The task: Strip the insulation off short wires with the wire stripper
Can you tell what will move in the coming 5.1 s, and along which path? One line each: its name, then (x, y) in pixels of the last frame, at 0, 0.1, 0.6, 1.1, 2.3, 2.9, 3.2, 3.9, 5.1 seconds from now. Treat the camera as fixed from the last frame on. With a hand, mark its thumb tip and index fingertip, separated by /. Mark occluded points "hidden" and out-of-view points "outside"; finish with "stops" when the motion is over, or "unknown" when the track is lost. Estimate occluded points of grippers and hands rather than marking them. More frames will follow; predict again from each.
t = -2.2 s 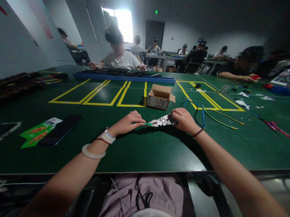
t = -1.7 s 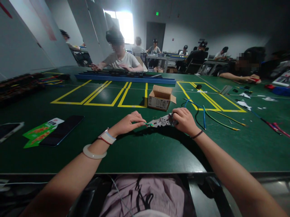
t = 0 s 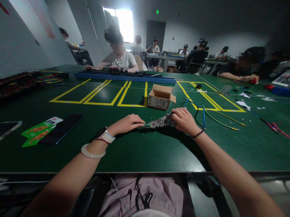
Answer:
metal wire stripper: (167, 121) (167, 121) (166, 121) (166, 119) (168, 113) (164, 113) (163, 114) (161, 116) (163, 117)
short green wire with bare copper strands: (149, 125) (149, 125) (149, 123) (147, 123) (146, 111) (144, 107) (145, 109) stops
left hand: (144, 126)/(146, 126) (144, 126)/(146, 126) (144, 124)/(146, 123) (144, 124)/(144, 127) (141, 116)/(142, 116) (140, 114)/(141, 114) (141, 115)/(142, 114) (141, 117)/(141, 118) (143, 115)/(145, 117)
right hand: (176, 120)/(170, 119) (175, 120)/(170, 119) (172, 120)/(170, 120) (174, 119)/(170, 118) (175, 118)/(172, 115) (173, 120)/(170, 119) (170, 121)/(168, 120) (167, 122)/(165, 120) (161, 122)/(164, 128)

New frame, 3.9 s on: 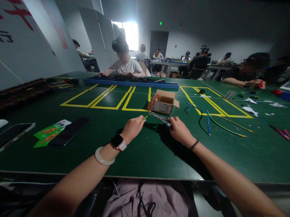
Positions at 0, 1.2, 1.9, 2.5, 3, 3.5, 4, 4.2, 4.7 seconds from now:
metal wire stripper: (164, 121) (167, 122) (171, 120) (170, 125) (170, 123) (174, 114) (174, 113) (173, 115) (171, 117)
short green wire with bare copper strands: (149, 114) (150, 113) (153, 111) (152, 115) (147, 108) (143, 107) (149, 112) (149, 113) (150, 116)
left hand: (144, 121)/(145, 122) (147, 119)/(149, 121) (150, 113)/(149, 118) (148, 117)/(150, 117) (143, 110)/(144, 114) (141, 109)/(143, 115) (144, 115)/(145, 118) (145, 114)/(146, 118) (146, 114)/(146, 120)
right hand: (171, 127)/(169, 125) (165, 127)/(168, 133) (171, 124)/(176, 130) (175, 126)/(179, 136) (175, 124)/(174, 132) (171, 121)/(175, 125) (178, 119)/(178, 119) (180, 119)/(177, 118) (178, 120)/(175, 118)

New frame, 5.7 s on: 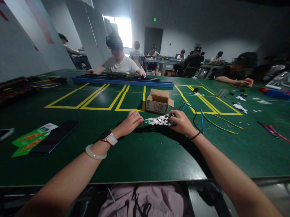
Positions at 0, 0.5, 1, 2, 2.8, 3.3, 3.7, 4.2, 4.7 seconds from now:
metal wire stripper: (166, 121) (166, 121) (166, 121) (165, 121) (166, 122) (166, 122) (167, 122) (167, 123) (167, 127)
short green wire with bare copper strands: (147, 121) (148, 121) (147, 121) (147, 124) (148, 126) (148, 125) (149, 127) (149, 126) (149, 123)
left hand: (143, 121)/(142, 124) (144, 121)/(144, 124) (144, 119)/(143, 124) (143, 125)/(143, 128) (144, 127)/(146, 128) (143, 126)/(145, 126) (145, 128)/(146, 128) (145, 127)/(146, 127) (143, 125)/(146, 124)
right hand: (169, 124)/(169, 122) (169, 125)/(167, 122) (171, 123)/(169, 124) (172, 123)/(168, 120) (174, 123)/(170, 123) (171, 123)/(169, 122) (171, 123)/(169, 121) (174, 122)/(170, 122) (170, 130)/(175, 130)

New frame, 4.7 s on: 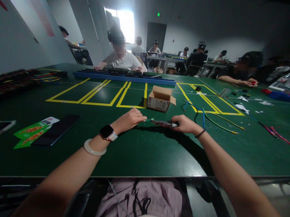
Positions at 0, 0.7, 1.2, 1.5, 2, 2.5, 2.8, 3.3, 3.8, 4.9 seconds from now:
metal wire stripper: (169, 124) (167, 119) (168, 120) (169, 120) (170, 121) (170, 119) stops
right hand: (171, 128)/(176, 128) (174, 120)/(171, 119) (176, 121)/(171, 118) (174, 123)/(172, 121) (173, 122)/(171, 122) (175, 120)/(174, 121) (176, 119)/(173, 119) (177, 120)/(172, 117) (177, 119)/(172, 116) (177, 119)/(174, 119)

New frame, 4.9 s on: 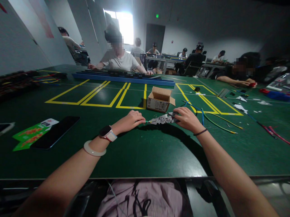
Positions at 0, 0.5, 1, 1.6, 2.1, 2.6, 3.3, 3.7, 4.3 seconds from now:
right hand: (177, 119)/(174, 119) (177, 118)/(174, 116) (177, 118)/(174, 116) (176, 118)/(174, 117) (177, 119)/(174, 118) (175, 119)/(173, 118) (175, 120)/(175, 122) (172, 125)/(175, 128) (171, 122)/(171, 122)

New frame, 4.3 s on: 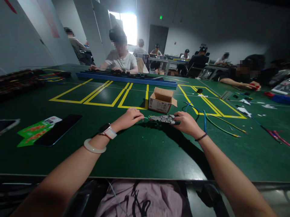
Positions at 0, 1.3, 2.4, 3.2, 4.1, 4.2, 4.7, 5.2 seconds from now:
right hand: (172, 124)/(172, 123) (180, 119)/(178, 118) (179, 121)/(177, 117) (175, 121)/(175, 118) (176, 121)/(174, 119) (176, 121)/(174, 119) (175, 121)/(174, 122) (175, 122)/(175, 123)

